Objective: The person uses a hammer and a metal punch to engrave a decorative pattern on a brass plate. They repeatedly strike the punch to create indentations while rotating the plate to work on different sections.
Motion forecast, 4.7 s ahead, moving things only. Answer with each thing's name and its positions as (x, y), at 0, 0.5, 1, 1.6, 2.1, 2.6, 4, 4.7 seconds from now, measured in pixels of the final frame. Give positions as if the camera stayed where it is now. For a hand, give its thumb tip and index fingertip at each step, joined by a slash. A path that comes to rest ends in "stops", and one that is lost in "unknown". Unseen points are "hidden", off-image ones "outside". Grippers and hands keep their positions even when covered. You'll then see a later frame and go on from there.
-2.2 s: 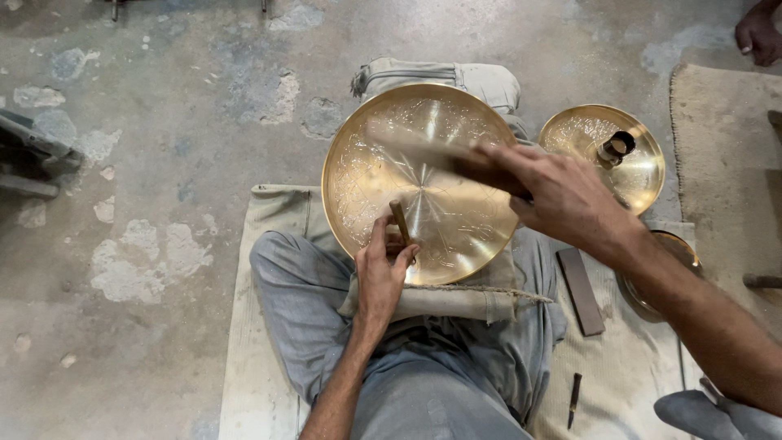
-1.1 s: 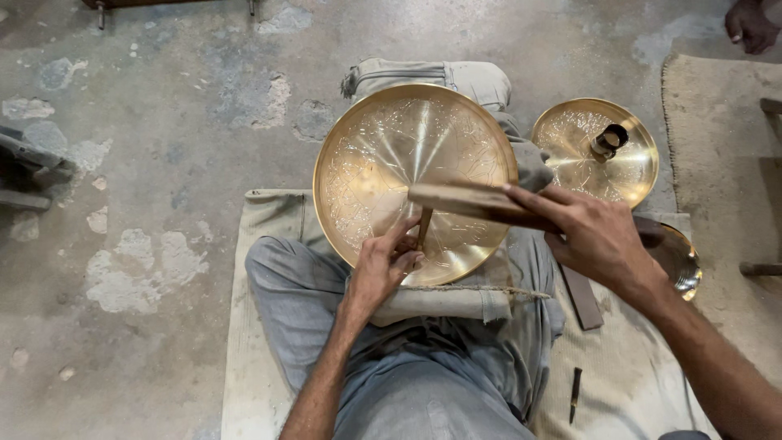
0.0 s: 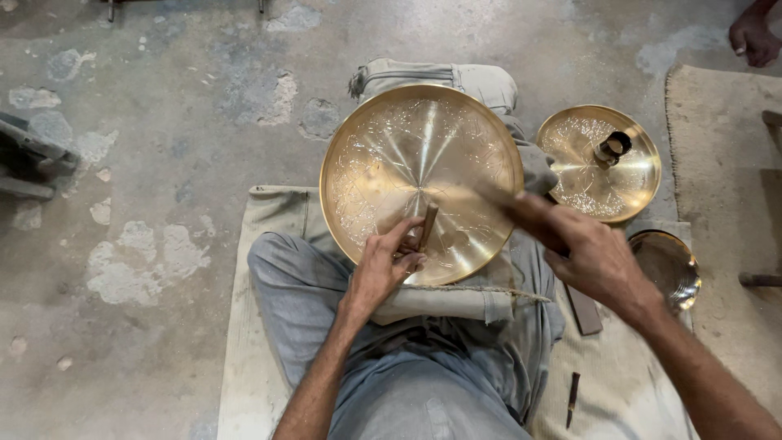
long wooden mallet stick: (532, 221) (531, 216) (508, 182) (521, 193) (504, 176) (498, 175) (533, 210) (532, 204)
metal engraving punch: (425, 232) (414, 227) (416, 227) (409, 228) (395, 237) (388, 245) (417, 230) (406, 227)
left hand: (425, 257)/(425, 221) (419, 251)/(410, 214) (421, 253)/(412, 214) (420, 253)/(403, 210) (412, 255)/(385, 224) (409, 253)/(385, 238) (419, 257)/(413, 218) (417, 248)/(403, 209)
right hand: (548, 252)/(525, 196) (543, 240)/(517, 197) (520, 215)/(508, 161) (519, 197)/(486, 174) (499, 176)/(455, 163) (490, 177)/(443, 165) (535, 221)/(504, 192) (548, 220)/(513, 178)

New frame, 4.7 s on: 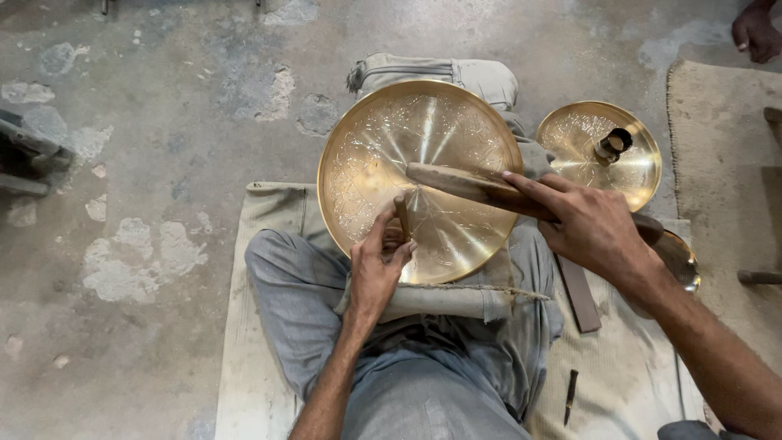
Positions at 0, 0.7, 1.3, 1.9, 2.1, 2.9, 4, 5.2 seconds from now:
long wooden mallet stick: (532, 202) (508, 189) (509, 177) (472, 161) (494, 170) (537, 212) (531, 200) (497, 174)
metal engraving punch: (404, 224) (407, 225) (399, 226) (397, 229) (408, 225) (416, 225) (417, 222) (386, 213)
left hand: (416, 245)/(401, 206) (414, 245)/(402, 207) (413, 244)/(393, 214) (413, 244)/(391, 216) (417, 247)/(405, 210) (422, 251)/(414, 210) (422, 248)/(407, 203) (397, 229)/(384, 201)
right hand: (547, 217)/(512, 175) (514, 206)/(488, 163) (507, 176)/(466, 154) (494, 182)/(458, 134) (509, 191)/(478, 145) (542, 223)/(508, 192) (536, 205)/(498, 177) (501, 223)/(502, 178)

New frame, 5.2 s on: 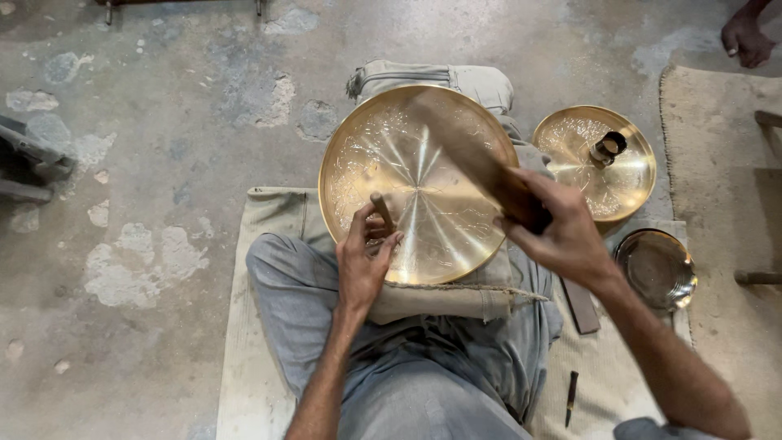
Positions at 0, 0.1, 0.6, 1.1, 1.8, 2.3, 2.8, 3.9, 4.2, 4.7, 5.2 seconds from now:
long wooden mallet stick: (495, 177) (537, 202) (524, 193) (508, 202) (515, 221) (524, 251) (534, 241) (512, 194) (519, 208) (519, 198) (516, 200)
metal engraving punch: (386, 216) (392, 210) (419, 204) (424, 207) (437, 218) (445, 231) (433, 222) (412, 208) (415, 216) (421, 205) (425, 207)
left hand: (397, 233)/(384, 205) (403, 231)/(390, 199) (419, 226)/(421, 188) (418, 227)/(426, 190) (424, 232)/(447, 202) (427, 234)/(455, 222) (420, 235)/(442, 206) (413, 228)/(413, 194) (413, 232)/(415, 197) (418, 223)/(423, 191) (420, 226)/(424, 194)
right hand: (499, 225)/(499, 181) (497, 259)/(504, 233) (516, 256)/(532, 222) (527, 232)/(529, 188) (538, 238)/(534, 207) (533, 270)/(540, 244) (541, 262)/(551, 234) (532, 206)/(505, 167) (541, 223)/(520, 186) (542, 223)/(543, 186) (538, 219)/(530, 186)

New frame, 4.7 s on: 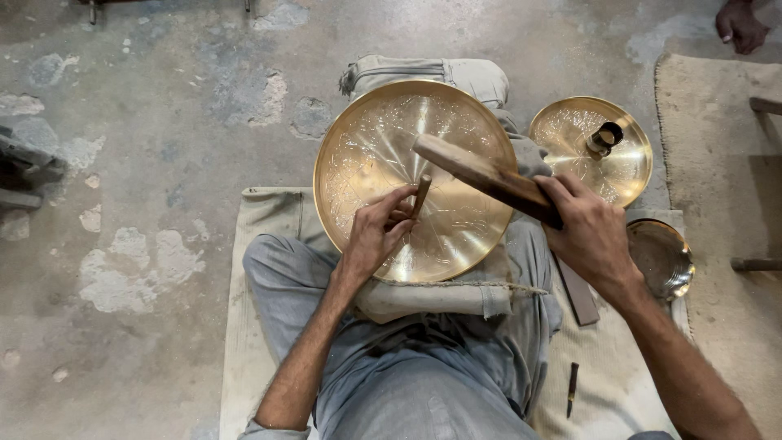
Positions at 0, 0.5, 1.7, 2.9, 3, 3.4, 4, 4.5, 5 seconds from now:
long wooden mallet stick: (516, 192) (513, 193) (521, 230) (529, 257) (549, 239) (549, 204) (509, 151) (479, 151) (453, 153)
metal engraving punch: (418, 202) (422, 203) (437, 215) (429, 217) (407, 199) (405, 201) (409, 203) (398, 204) (390, 212)
left hand: (416, 220)/(419, 187) (417, 223)/(421, 190) (423, 232)/(440, 199) (423, 230)/(445, 213) (409, 212)/(409, 178) (418, 214)/(408, 184) (417, 210)/(413, 183) (413, 215)/(399, 190) (410, 219)/(390, 206)
right hand: (540, 217)/(540, 180) (536, 213)/(527, 179) (530, 245)/(525, 217) (527, 267)/(536, 244) (523, 265)/(540, 244) (483, 273)/(489, 256) (529, 184)/(520, 127) (499, 163)/(469, 128) (476, 157)/(438, 129)

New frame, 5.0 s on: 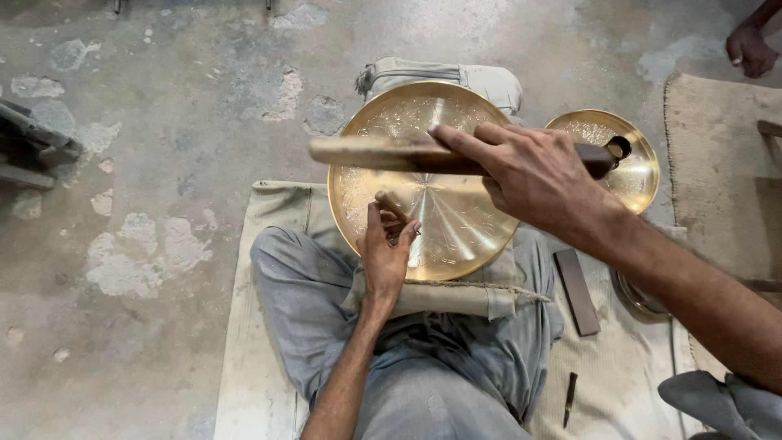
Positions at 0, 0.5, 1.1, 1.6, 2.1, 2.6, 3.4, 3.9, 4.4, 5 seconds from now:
long wooden mallet stick: (464, 156) (443, 158) (510, 171) (533, 197) (528, 194) (535, 202) (528, 182) (533, 187) (517, 165) (521, 182)
metal engraving punch: (397, 213) (397, 214) (413, 209) (432, 206) (429, 208) (422, 203) (423, 202) (423, 199) (422, 204) (411, 208)
left hand: (417, 220)/(398, 206) (417, 224)/(396, 209) (426, 220)/(414, 190) (432, 224)/(434, 190) (430, 225)/(434, 190) (428, 214)/(429, 182) (430, 215)/(433, 182) (428, 216)/(427, 181) (429, 216)/(432, 184) (421, 214)/(414, 186)
right hand: (486, 162)/(450, 133) (467, 165)/(433, 135) (510, 172)/(472, 147) (544, 203)/(512, 167) (538, 201)/(514, 164) (550, 221)/(527, 174) (540, 211)/(529, 157) (541, 199)/(514, 160) (544, 198)/(534, 139) (525, 183)/(493, 157)

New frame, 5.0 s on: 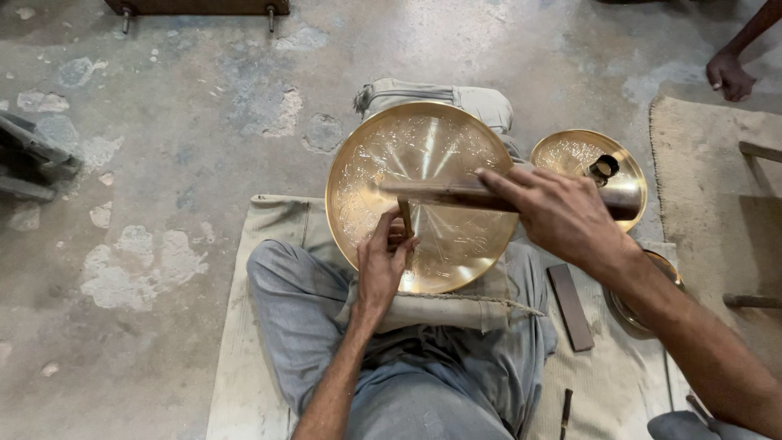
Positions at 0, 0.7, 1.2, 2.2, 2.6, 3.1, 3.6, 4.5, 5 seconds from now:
long wooden mallet stick: (513, 198) (463, 193) (463, 193) (504, 196) (496, 189) (477, 178) (483, 182) (526, 218) (519, 200)
metal engraving punch: (407, 222) (390, 240) (392, 238) (414, 223) (413, 223) (398, 226) (402, 227) (416, 224) (422, 226)
left hand: (416, 228)/(410, 201) (410, 246)/(385, 231) (412, 245)/(390, 231) (416, 242)/(419, 205) (415, 241)/(417, 207) (409, 241)/(398, 215) (412, 245)/(401, 213) (423, 240)/(419, 202) (422, 246)/(425, 207)
right hand: (517, 199)/(486, 174) (469, 196)/(436, 162) (481, 201)/(450, 166) (507, 244)/(519, 192) (519, 213)/(508, 167) (502, 203)/(476, 156) (502, 200)/(472, 161) (540, 237)/(521, 189) (531, 232)/(531, 191)

